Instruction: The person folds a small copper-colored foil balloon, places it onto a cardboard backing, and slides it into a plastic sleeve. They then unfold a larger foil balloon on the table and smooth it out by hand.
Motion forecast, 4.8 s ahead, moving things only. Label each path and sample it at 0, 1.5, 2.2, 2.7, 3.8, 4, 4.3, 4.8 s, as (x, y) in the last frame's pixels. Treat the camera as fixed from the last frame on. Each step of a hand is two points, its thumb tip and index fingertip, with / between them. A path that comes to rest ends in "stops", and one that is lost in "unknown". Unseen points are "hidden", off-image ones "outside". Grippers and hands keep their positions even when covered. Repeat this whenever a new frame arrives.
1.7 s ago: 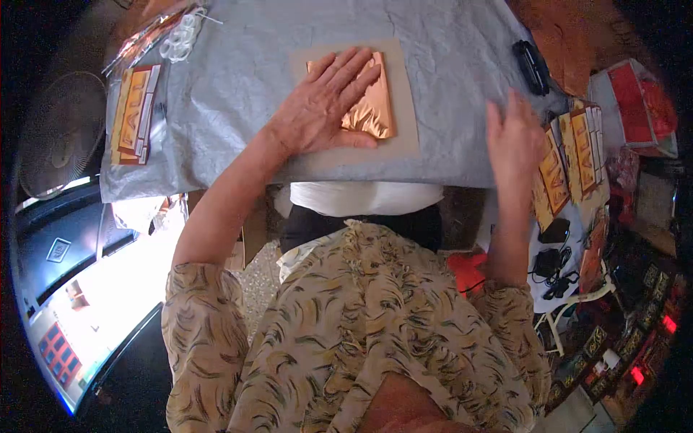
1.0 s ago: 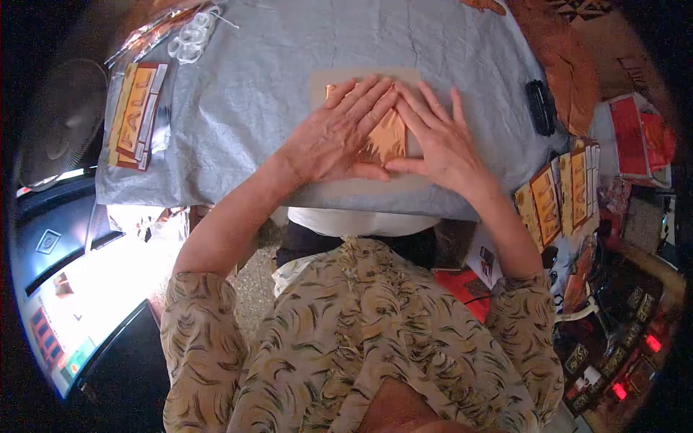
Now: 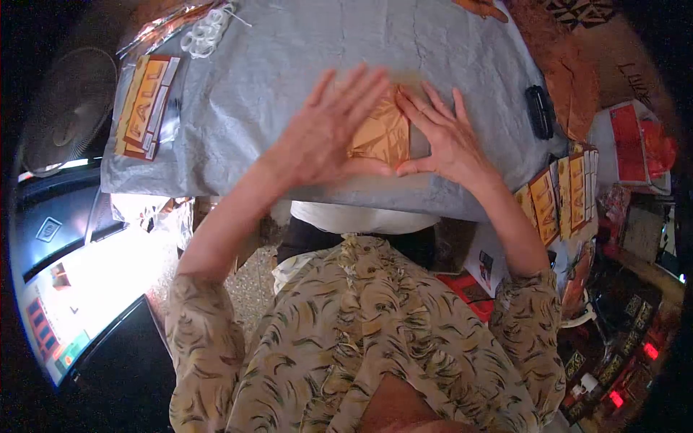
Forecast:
folded copper foil balloon: (375, 130) (412, 125) (472, 144) (438, 201) (429, 184) (422, 176) (416, 123) (394, 108)
cardboard backing card: (370, 132) (395, 126) (431, 148) (431, 200) (422, 182) (419, 174) (414, 126) (398, 112)
left hand: (384, 174)/(382, 79) (356, 113)/(356, 116) (395, 160)/(391, 154) (491, 131)/(497, 122) (450, 132)/(447, 124) (419, 145)/(423, 134) (215, 131)/(218, 118) (167, 147)/(166, 125)

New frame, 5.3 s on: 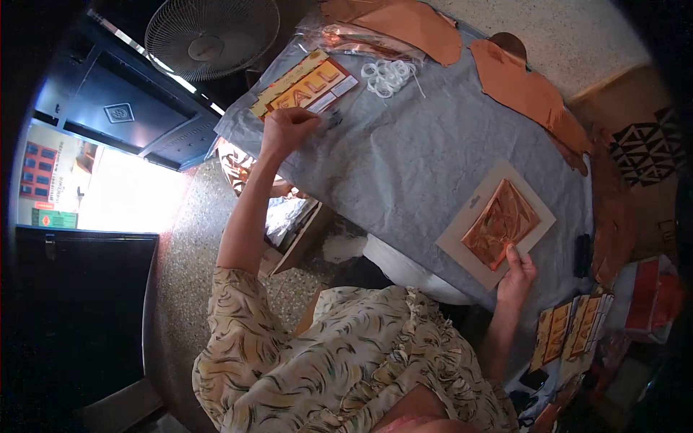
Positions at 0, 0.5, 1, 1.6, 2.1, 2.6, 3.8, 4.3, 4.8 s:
folded copper foil balloon: (501, 224) (506, 234) (518, 254) (517, 266) (511, 265) (512, 263) (516, 268) (504, 269) (503, 269)
cardboard backing card: (496, 224) (502, 234) (516, 254) (515, 266) (509, 267) (510, 265) (513, 269) (504, 271) (504, 272)
clear plastic sleeve with printed warning: (316, 111) (323, 102) (455, 162) (461, 188) (457, 188) stops
left hand: (316, 121)/(313, 120) (303, 83)/(309, 95) (505, 193)/(489, 198) (481, 243)/(482, 225) (453, 137)/(452, 120) (386, 70)/(385, 65) (477, 237)/(480, 223) (480, 236)/(477, 222) (477, 227)/(473, 224)
right hand: (513, 247)/(509, 241) (517, 258)/(516, 250) (528, 276)/(527, 267) (529, 286)/(526, 278) (524, 284)/(522, 276) (526, 283)/(524, 276) (526, 289)/(524, 280) (518, 287)/(515, 280) (517, 286)/(514, 280)

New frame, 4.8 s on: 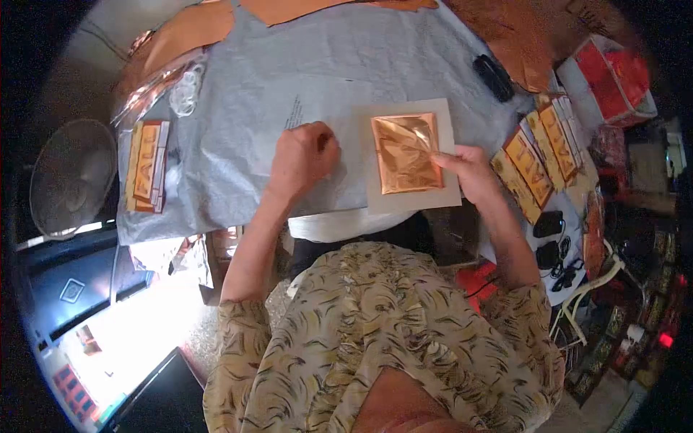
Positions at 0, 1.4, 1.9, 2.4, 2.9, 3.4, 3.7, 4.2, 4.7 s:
folded copper foil balloon: (407, 153) (405, 137) (399, 137) (396, 134) (390, 137) (382, 139) (366, 137) (353, 134) (329, 137)
cardboard backing card: (410, 155) (406, 140) (400, 141) (397, 138) (392, 140) (384, 143) (368, 141) (355, 137) (331, 138)
clear plastic sleeve with printed warning: (296, 122) (306, 146) (309, 145) (308, 144) (309, 146) (308, 143) (307, 146) (297, 141) (294, 142)
left hand: (330, 141)/(327, 141) (347, 157)/(340, 158) (346, 158)/(342, 155) (348, 159)/(339, 158) (352, 156)/(343, 157) (349, 153)/(341, 158) (350, 152)/(342, 157) (342, 159)/(326, 114) (340, 161)/(326, 113)
right hand: (435, 157)/(431, 154) (433, 144)/(430, 141) (427, 142)/(423, 138) (423, 138)/(421, 136) (418, 142)/(415, 139) (410, 143)/(406, 141) (393, 142)/(391, 140) (378, 139)/(375, 135) (354, 137)/(351, 135)

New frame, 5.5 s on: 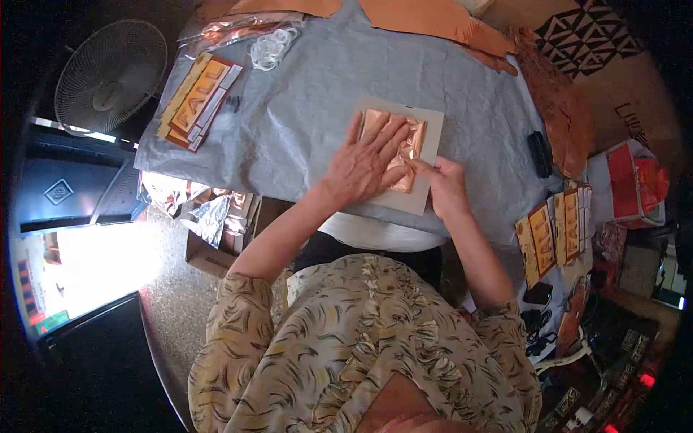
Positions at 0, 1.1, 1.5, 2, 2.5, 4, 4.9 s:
folded copper foil balloon: (391, 150) (397, 144) (392, 152) (407, 144) (422, 150) (404, 142) (404, 159)
cardboard backing card: (393, 154) (396, 150) (392, 154) (408, 148) (422, 150) (404, 148) (411, 155)
clear plastic sleeve with printed warning: (358, 142) (377, 143) (381, 152) (400, 145) (414, 148) (394, 145) (403, 156)
left hand: (403, 170)/(405, 127) (408, 173)/(414, 148) (403, 180)/(418, 164) (401, 176)/(401, 148) (373, 163)/(384, 109) (365, 177)/(367, 103) (428, 116)/(417, 104)
right hand: (414, 160)/(410, 159) (426, 169)/(418, 160) (424, 178)/(417, 170) (440, 169)/(432, 159) (453, 172)/(446, 164) (429, 153)/(423, 151) (438, 158)/(434, 158)

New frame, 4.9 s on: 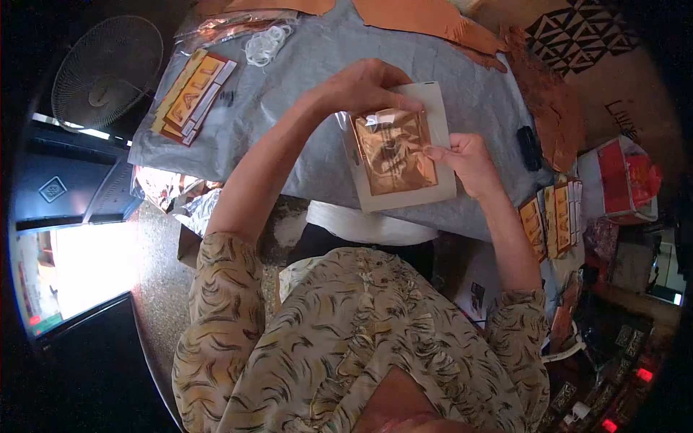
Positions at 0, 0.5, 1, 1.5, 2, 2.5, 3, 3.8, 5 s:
folded copper foil balloon: (394, 150) (387, 148) (384, 142) (385, 143) (394, 142) (402, 156) (401, 166) (401, 184) (385, 136)
cardboard backing card: (401, 147) (390, 147) (384, 142) (384, 143) (395, 140) (403, 151) (398, 163) (396, 182) (384, 134)
clear plastic sleeve with printed warning: (393, 148) (386, 149) (382, 144) (384, 144) (395, 144) (402, 154) (398, 166) (399, 185) (384, 135)
left hand: (417, 108)/(407, 97) (372, 109)/(364, 111) (367, 144)/(372, 107) (352, 97)/(344, 79) (360, 84)/(367, 90) (357, 87)/(374, 89) (370, 101)/(385, 103) (386, 121)/(397, 121) (377, 133)/(383, 107)
right hand: (427, 150)/(424, 150) (464, 116)/(457, 106) (382, 159)/(395, 122) (416, 156)/(440, 125) (464, 118)/(468, 110) (471, 109)/(461, 104) (433, 112)/(435, 95) (408, 103)/(409, 102) (456, 268)/(450, 260)

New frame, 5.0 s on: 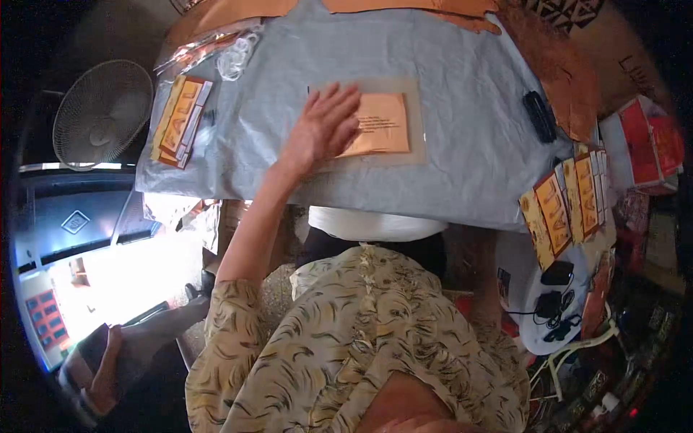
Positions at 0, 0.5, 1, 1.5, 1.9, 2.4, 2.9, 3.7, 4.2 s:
left hand: (352, 126)/(354, 96) (364, 136)/(363, 99) stops
right hand: (476, 256)/(469, 248) (490, 251)/(488, 246) (485, 263)/(491, 266) (485, 255)/(489, 244) (490, 251)/(496, 243) (414, 152)/(408, 121) (377, 131)/(378, 90) stops

